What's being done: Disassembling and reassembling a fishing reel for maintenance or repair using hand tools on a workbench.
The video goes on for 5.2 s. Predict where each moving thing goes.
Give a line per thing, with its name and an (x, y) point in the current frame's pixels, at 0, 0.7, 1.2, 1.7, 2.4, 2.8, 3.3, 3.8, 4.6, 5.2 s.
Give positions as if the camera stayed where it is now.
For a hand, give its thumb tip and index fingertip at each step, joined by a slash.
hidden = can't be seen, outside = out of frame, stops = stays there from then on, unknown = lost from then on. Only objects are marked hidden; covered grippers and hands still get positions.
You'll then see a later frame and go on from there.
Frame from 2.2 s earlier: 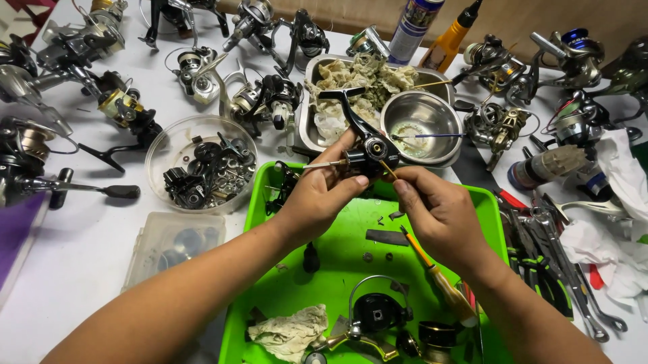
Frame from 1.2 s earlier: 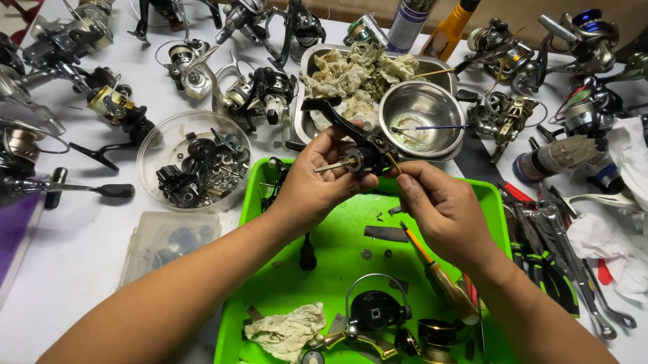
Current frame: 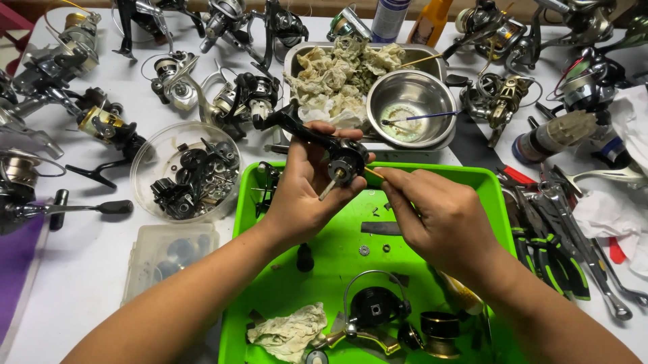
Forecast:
black fishing reel body: (340, 154) (343, 155) (345, 151) (335, 146) (364, 168) (368, 168) (342, 145) (335, 141) (342, 144) (338, 149)
thin wooden stick: (376, 173) (376, 178) (376, 172) (384, 161) (402, 168) (407, 166) (399, 148) (372, 165) (375, 161) (373, 167)
left hand: (363, 186)/(333, 135) (366, 187)/(331, 140) (366, 186)/(329, 137) (352, 174)/(334, 117) (371, 203)/(354, 125) (376, 204)/(358, 125) (343, 159)/(342, 125) (338, 160)/(336, 117) (351, 169)/(333, 114) (325, 162)/(335, 119)
right hand: (384, 180)/(371, 173) (388, 190)/(374, 179) (388, 181)/(375, 169) (395, 171)/(381, 166) (392, 187)/(387, 186) (392, 185)/(390, 187) (416, 159)/(399, 138) (390, 177)/(378, 167) stops

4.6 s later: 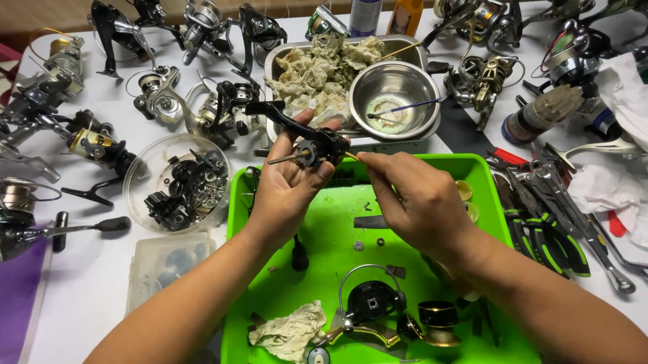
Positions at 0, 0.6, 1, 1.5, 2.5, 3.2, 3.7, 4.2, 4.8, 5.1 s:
black fishing reel body: (321, 143) (319, 148) (320, 152) (317, 164) (309, 179) (319, 185) (320, 176) (334, 198) stops
thin wooden stick: (353, 157) (353, 163) (348, 161) (348, 176) (341, 187) (350, 180) (346, 174) (351, 189) (345, 195) (342, 195)
left hand: (331, 167)/(311, 114) (306, 162)/(314, 118) (301, 157)/(320, 124) (301, 153)/(328, 132) (295, 161)/(329, 135) (310, 179)/(340, 138) (317, 186)/(333, 134) (345, 214)/(362, 160) (344, 216)/(363, 162) (347, 210)/(361, 163)
right hand: (370, 166)/(353, 160) (369, 167)/(353, 161) (363, 170)/(350, 162) (361, 183)/(349, 178) (350, 185)/(337, 186) (361, 181)/(354, 184) (368, 172)/(355, 178) (369, 180)/(368, 186) (357, 187)/(354, 190) (355, 187)/(360, 195)

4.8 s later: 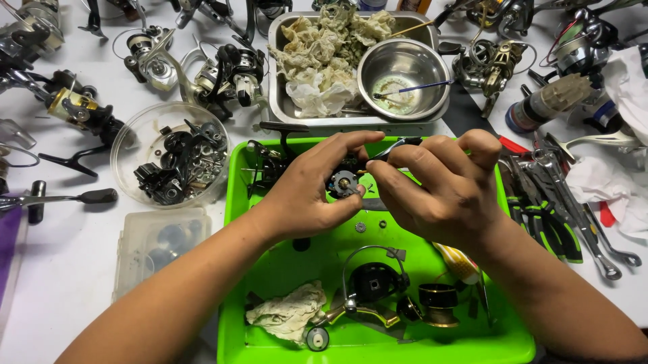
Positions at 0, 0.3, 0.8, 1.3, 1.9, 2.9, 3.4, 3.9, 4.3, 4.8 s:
black fishing reel body: (348, 176) (346, 172) (344, 168) (317, 127) (328, 130) (316, 112) (285, 97) (333, 127) (356, 156) (353, 150)
thin wooden stick: (363, 171) (362, 171) (366, 164) (461, 111) (552, 149) (370, 162) (346, 110) hidden hidden hidden
black reel side cover: hidden hidden hidden hidden hidden hidden hidden hidden (373, 162) (385, 157)
left hand: (358, 194)/(381, 138) (361, 188)/(379, 138) (360, 182)/(377, 137) (329, 131)/(327, 91) (319, 158)/(331, 85) (318, 134)/(305, 72) (290, 121)/(257, 64) (339, 154)/(320, 83) (364, 188)/(354, 103) (360, 176)/(352, 101)
right hand: (378, 162)/(372, 166) (377, 162)/(379, 171) (387, 165)/(380, 169) (484, 119)/(475, 111) (558, 174)/(556, 147) (386, 177)/(369, 158) (336, 95)/(331, 80) (355, 153)/(339, 111) (366, 183)/(361, 140) (370, 182)/(372, 136)

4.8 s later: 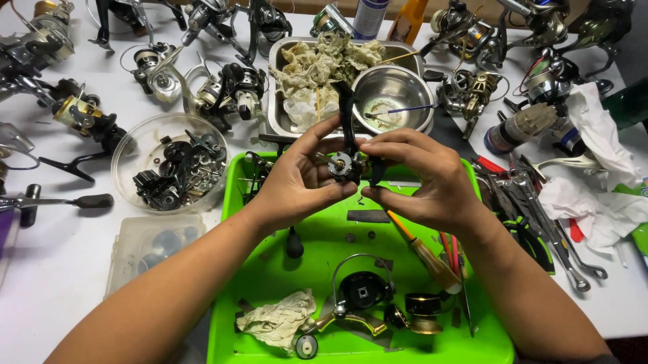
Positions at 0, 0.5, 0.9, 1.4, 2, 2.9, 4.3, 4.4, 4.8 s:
black fishing reel body: (346, 163) (342, 143) (342, 140) (328, 129) (307, 126) (344, 156) (348, 160) (350, 162) (361, 180)
black reel side cover: (376, 169) (394, 148) (390, 145) (385, 149) (333, 226) stops
left hand: (352, 186)/(346, 118) (332, 162)/(336, 117) (327, 156)/(341, 118) (313, 143)/(323, 103) (300, 135)/(308, 96) (344, 174)/(354, 135) (350, 181)/(360, 136) (350, 183)/(366, 145) (353, 190)/(368, 139)
right hand: (361, 192)/(363, 150) (404, 163)/(391, 127) (409, 151)/(381, 117) (401, 153)/(375, 121) (331, 226)/(318, 205) (366, 169)/(367, 140) (360, 175)/(362, 156) (373, 168)/(374, 145) (398, 128)/(381, 126)

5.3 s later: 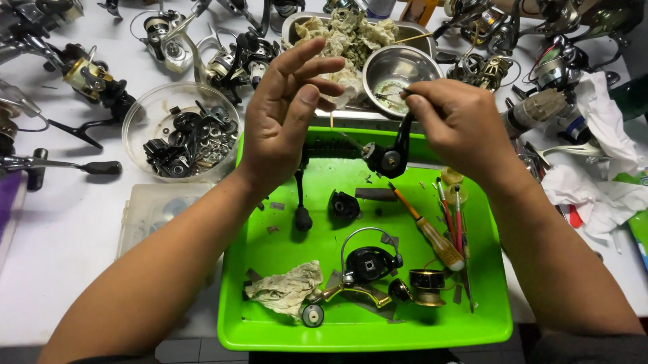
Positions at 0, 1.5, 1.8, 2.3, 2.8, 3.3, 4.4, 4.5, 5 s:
black fishing reel body: (390, 158) (374, 97) stops
black reel side cover: (343, 206) (344, 206) (344, 205) (392, 134) (389, 142) (372, 140) (367, 140) (370, 140) (373, 154)
left hand: (313, 90)/(317, 46) (285, 69)/(288, 50) (319, 106)/(332, 92) (370, 145)/(379, 115) (371, 155)/(382, 119) (361, 137)/(376, 117) (359, 132)/(373, 111) (359, 132)/(376, 111) (368, 136)/(377, 141)
right hand: (409, 103)/(403, 95) (344, 230)/(345, 182) (344, 227)/(343, 190) (379, 155)/(400, 114) (376, 167)/(396, 120) (371, 171)/(386, 124) (364, 175)/(372, 135) (371, 173)/(380, 133) (389, 153)/(385, 135)

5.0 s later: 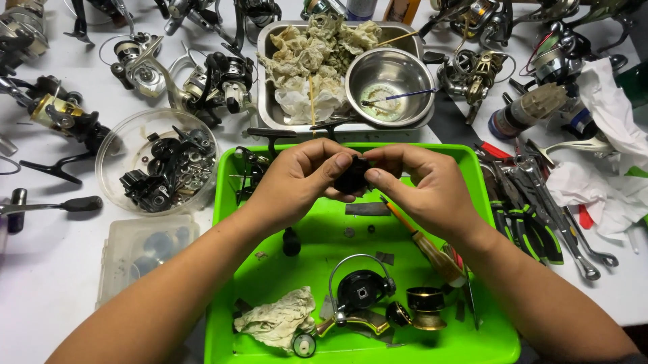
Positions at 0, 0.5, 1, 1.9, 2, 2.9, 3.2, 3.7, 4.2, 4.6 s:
black reel side cover: (352, 175) (360, 174) (362, 179) (362, 179) (361, 175) (356, 171) (356, 161) (332, 161) (323, 147) (335, 166)
left hand: (346, 157)/(358, 158) (353, 175)/(360, 157) (354, 180)/(357, 170) (356, 178)/(357, 171) (354, 176)/(355, 166) (349, 160)/(353, 155) (344, 148)/(360, 144) (341, 162)/(354, 133) (330, 146)/(336, 121) (347, 182)/(356, 147)
right hand: (370, 173)/(365, 153) (369, 174)/(368, 161) (375, 178)/(370, 170) (375, 177)/(372, 169) (372, 175)/(368, 164) (372, 167)/(364, 162) (376, 160)/(371, 151) (364, 173)/(360, 167) (420, 168)/(410, 143) (496, 234)/(490, 185)

